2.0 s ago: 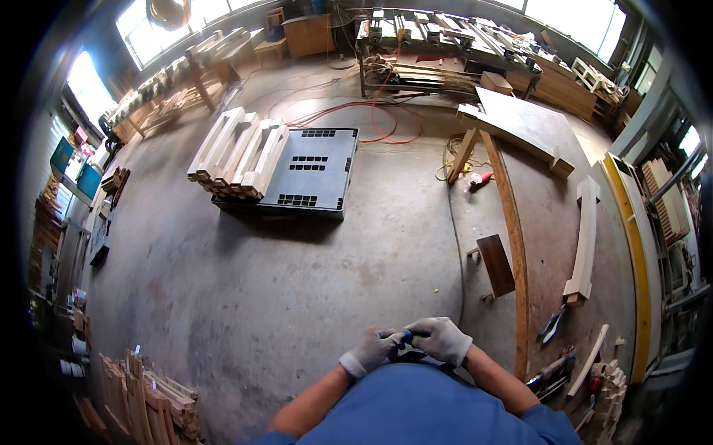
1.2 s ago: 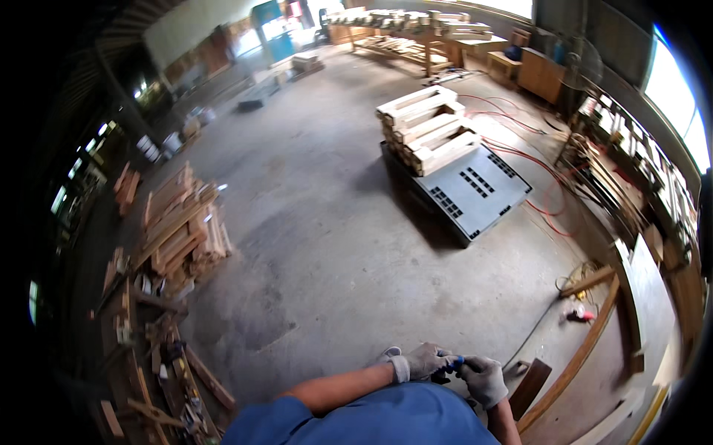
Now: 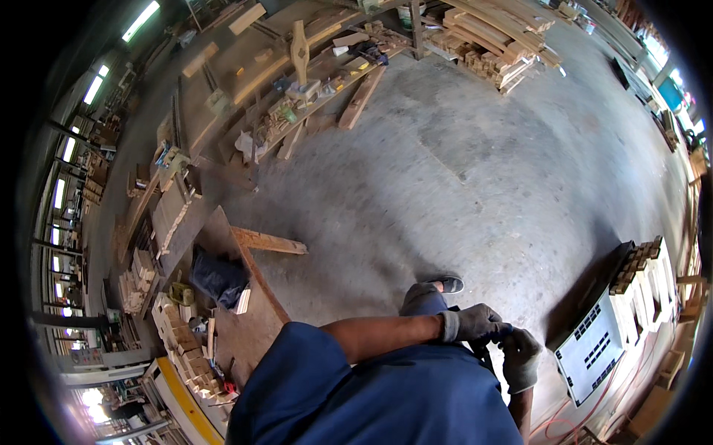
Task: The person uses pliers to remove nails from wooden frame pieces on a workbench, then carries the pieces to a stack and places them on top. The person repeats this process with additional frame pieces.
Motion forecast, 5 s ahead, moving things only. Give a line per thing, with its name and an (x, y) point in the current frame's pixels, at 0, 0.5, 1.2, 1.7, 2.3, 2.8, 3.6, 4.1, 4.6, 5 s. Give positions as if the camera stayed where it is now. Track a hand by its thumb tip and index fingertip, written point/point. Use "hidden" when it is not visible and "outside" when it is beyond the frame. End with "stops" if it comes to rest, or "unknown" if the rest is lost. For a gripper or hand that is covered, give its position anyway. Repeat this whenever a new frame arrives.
left hand: (509, 327)/(497, 339) (511, 330)/(496, 344) (505, 365)/(491, 365) (504, 382)/(494, 380) (533, 362)/(529, 368) (497, 420)/(491, 419) outside outside outside outside
right hand: (509, 337)/(505, 333) (511, 340)/(509, 337) (504, 376)/(509, 368) (501, 387)/(502, 385) (498, 386)/(490, 384) (453, 423)/(446, 419) (339, 444)/outside outside (378, 441)/(357, 436) (357, 401)/(332, 397)

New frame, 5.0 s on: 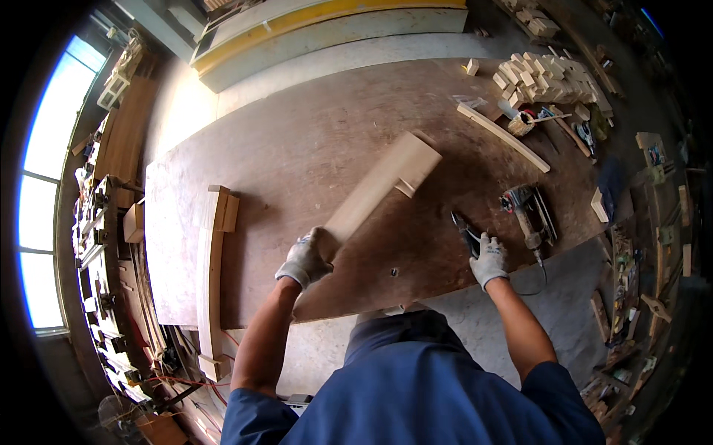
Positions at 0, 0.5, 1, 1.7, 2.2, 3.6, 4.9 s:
curved wooden frame piece with block ends: (344, 221) (375, 222) (385, 235) (398, 218) (400, 215) (401, 195) (401, 190)
pliers: (468, 235) (461, 298) (443, 315) (460, 329) (466, 327) (462, 319) (470, 307)
left hand: (330, 265)/(322, 234) (355, 243)/(355, 207) (368, 261)/(368, 236) (387, 235)/(398, 200) (384, 234)/(395, 204) (406, 209)/(425, 198) (409, 214)/(430, 202)
right hand: (473, 260)/(486, 234) (466, 307)/(457, 310) (429, 340)/(426, 328) (442, 347)/(437, 340) (445, 339)/(438, 338) (454, 339)/(458, 330) (472, 323)/(479, 321)

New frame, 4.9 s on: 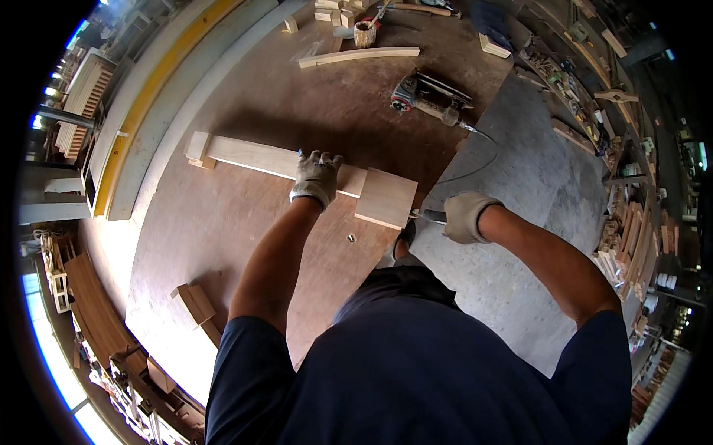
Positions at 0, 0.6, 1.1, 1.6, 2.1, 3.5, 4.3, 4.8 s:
pliers: (436, 217) (438, 226) (438, 233) (434, 235) (437, 227) (439, 227) (446, 234) (445, 221)
right hand: (451, 229)/(458, 221) (451, 242)/(457, 239) (446, 242)/(452, 235) (439, 251)/(445, 248) (452, 244)/(461, 242) (452, 243)/(458, 241) (443, 247)/(442, 253) (447, 239)/(452, 239)

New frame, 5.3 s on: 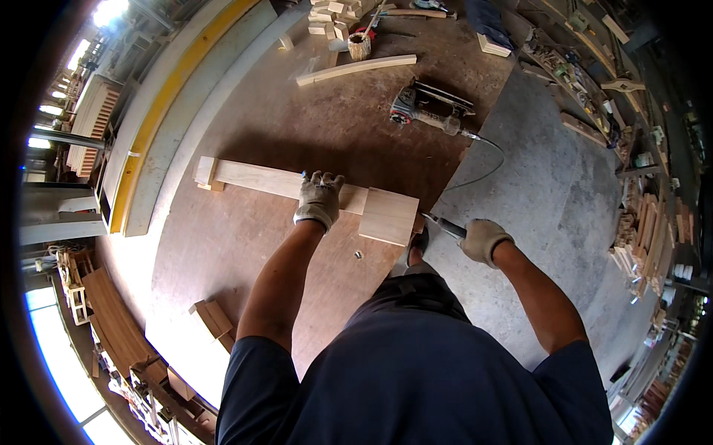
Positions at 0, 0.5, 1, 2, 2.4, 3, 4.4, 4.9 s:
curved wooden frame piece with block ends: (308, 187) (308, 186) (307, 186) (309, 190) (308, 190) (307, 227) (308, 203) (307, 203)
pliers: (448, 227) (445, 222) (444, 218) (444, 235) (452, 255) (467, 277) (452, 226) (455, 218)
left hand: (332, 198)/(341, 178) (336, 193)/(341, 179) (332, 197)/(341, 177) (330, 200)/(340, 179) (331, 210)/(336, 178) (328, 243)/(335, 212) (364, 198)/(349, 197) (367, 197)/(352, 196)
right hand: (462, 242)/(472, 241) (459, 236)/(468, 241) (453, 233)/(466, 226) (446, 248)/(454, 246) (448, 267)/(448, 272) (462, 287)/(458, 291) (466, 245)/(475, 242) (481, 231)/(483, 228)

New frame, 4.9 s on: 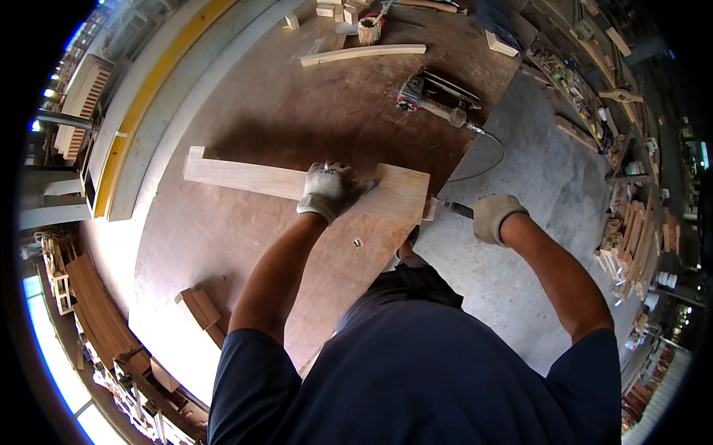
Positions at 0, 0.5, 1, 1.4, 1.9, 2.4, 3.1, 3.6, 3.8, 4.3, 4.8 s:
pliers: (459, 209) (448, 196) (452, 197) (455, 199) (450, 200) (459, 210) (450, 235) (458, 231) (459, 229) (451, 224) (446, 215)
right hand: (486, 223)/(486, 220) (476, 208)/(477, 203) (473, 208)/(479, 202) (482, 209)/(487, 203) (471, 213)/(484, 209) (473, 224)/(485, 223) (444, 250)/(442, 253) (462, 249)/(468, 247) (469, 247)/(479, 248) (474, 238)/(482, 234) (462, 227)/(478, 221)

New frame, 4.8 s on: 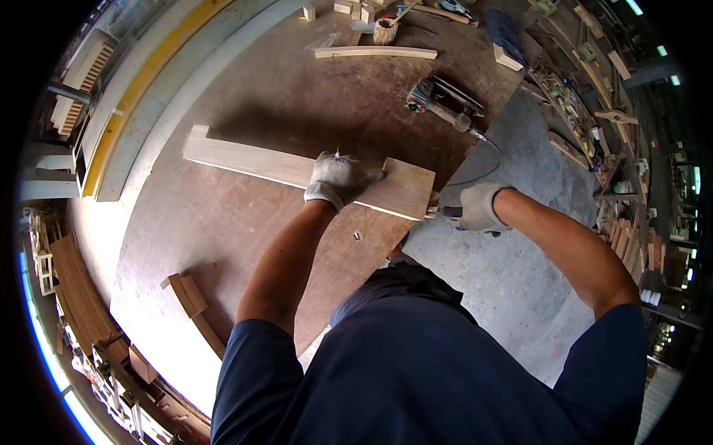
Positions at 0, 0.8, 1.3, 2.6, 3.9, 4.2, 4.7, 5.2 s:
curved wooden frame piece with block ends: (309, 174) (311, 175) (310, 175) (298, 173) (305, 218) (334, 240) (395, 277) (474, 272)
pliers: (450, 211) (456, 225) (453, 226) (427, 134) stops
left hand: (382, 175)/(356, 177) (381, 175)/(357, 178) (379, 175)/(355, 179) (377, 177)/(363, 167) (344, 252)/(343, 207) (357, 273)/(369, 232) (396, 278)/(394, 269) (475, 281)/(474, 271)
right hand: (464, 225)/(478, 220) (465, 240)/(471, 234) (459, 240)/(464, 233) (415, 203)/(431, 169) (419, 276)/(429, 226) (450, 303)/(465, 261) (475, 325)/(493, 289) (511, 335)/(532, 308)

